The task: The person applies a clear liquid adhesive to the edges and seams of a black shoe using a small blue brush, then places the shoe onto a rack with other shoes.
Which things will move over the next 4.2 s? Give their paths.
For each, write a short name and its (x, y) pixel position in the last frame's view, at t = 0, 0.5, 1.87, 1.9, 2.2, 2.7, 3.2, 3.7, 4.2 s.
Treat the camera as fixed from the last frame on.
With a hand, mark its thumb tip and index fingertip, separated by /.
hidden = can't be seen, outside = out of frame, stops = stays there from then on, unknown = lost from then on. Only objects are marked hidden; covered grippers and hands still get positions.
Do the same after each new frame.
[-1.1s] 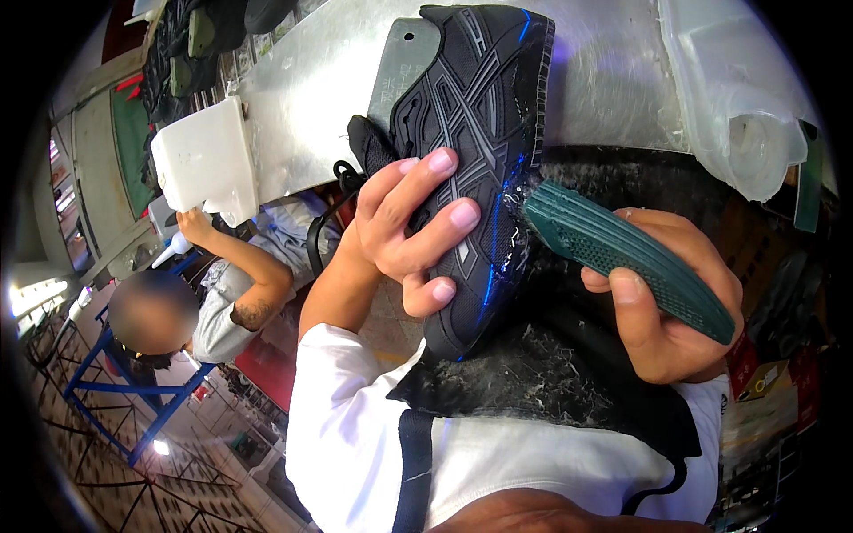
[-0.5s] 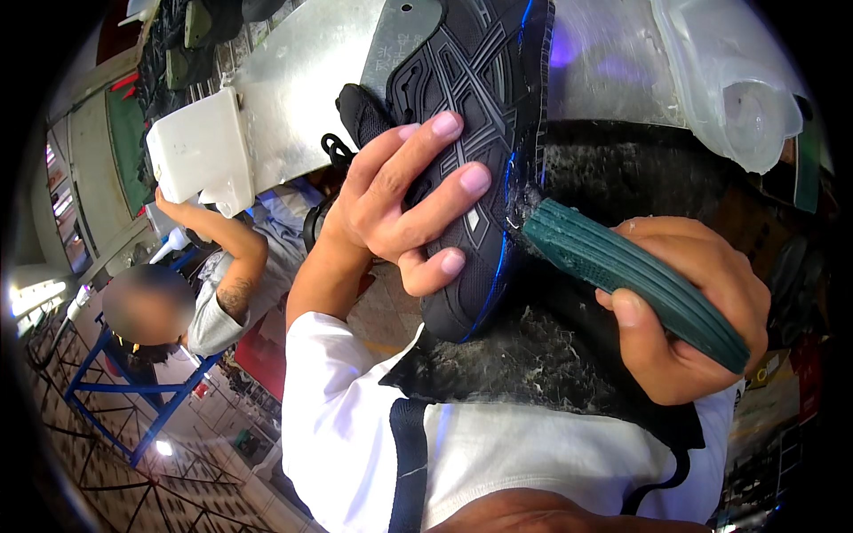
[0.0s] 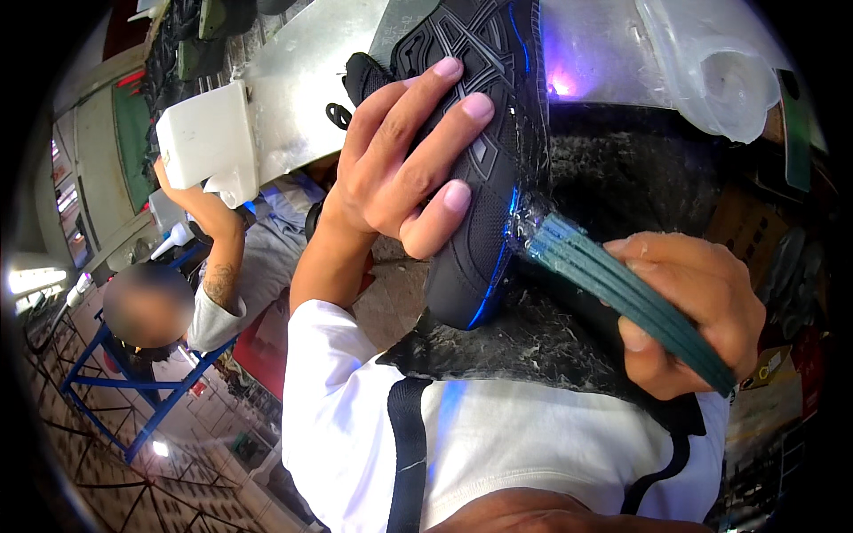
black shoe on a last: (482, 133) (504, 149) (554, 68) (562, 58) outside outside outside outside outside
blue-green glue brush: (624, 293) (636, 367) (768, 365) (781, 369) hidden hidden hidden (693, 14) (631, 21)
left hand: (471, 160)/(464, 163) (475, 124)/(472, 120) (513, 66)/outside (518, 66)/outside unknown
right hand: (628, 314)/(648, 255) (660, 399)/(644, 355) (747, 392)/(802, 359) (761, 392)/(815, 363) unknown

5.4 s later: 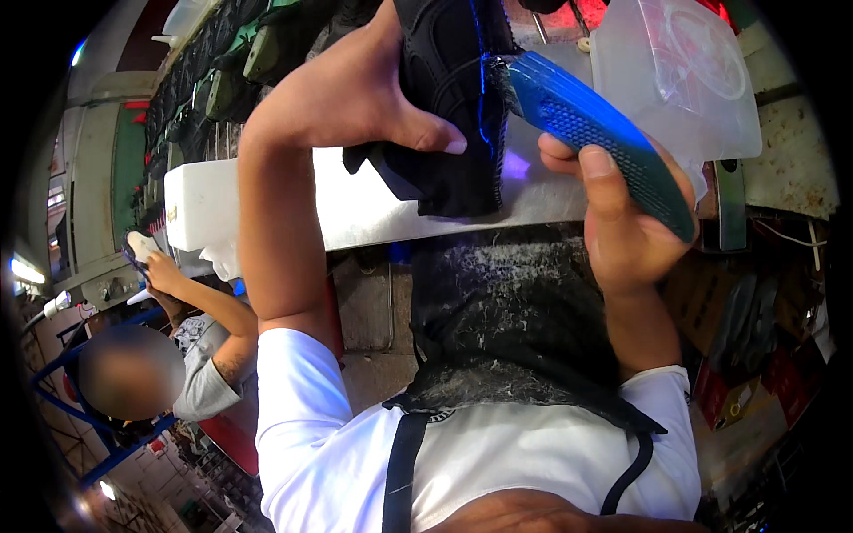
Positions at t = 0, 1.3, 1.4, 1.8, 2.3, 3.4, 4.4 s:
black shoe on a last: (450, 93) (369, 131) (359, 140) (360, 149) (389, 134) (495, 243) (470, 229)
blue-green glue brush: (600, 133) (675, 207) (686, 209) (680, 210) (685, 212) (664, 275) (607, 289)
left hand: (444, 143)/(466, 37) (427, 226)/(381, 160) (422, 244)/(390, 179) (424, 244)/(382, 165) (399, 208)/(341, 96) (432, 249)/(486, 133) (430, 217)/(462, 120)
right hand: (588, 153)/(590, 106) (671, 215)/(680, 194) (681, 210)/(692, 196) (671, 208)/(686, 193) (708, 203)/(699, 202) (671, 293)/(672, 245) (607, 308)/(611, 267)

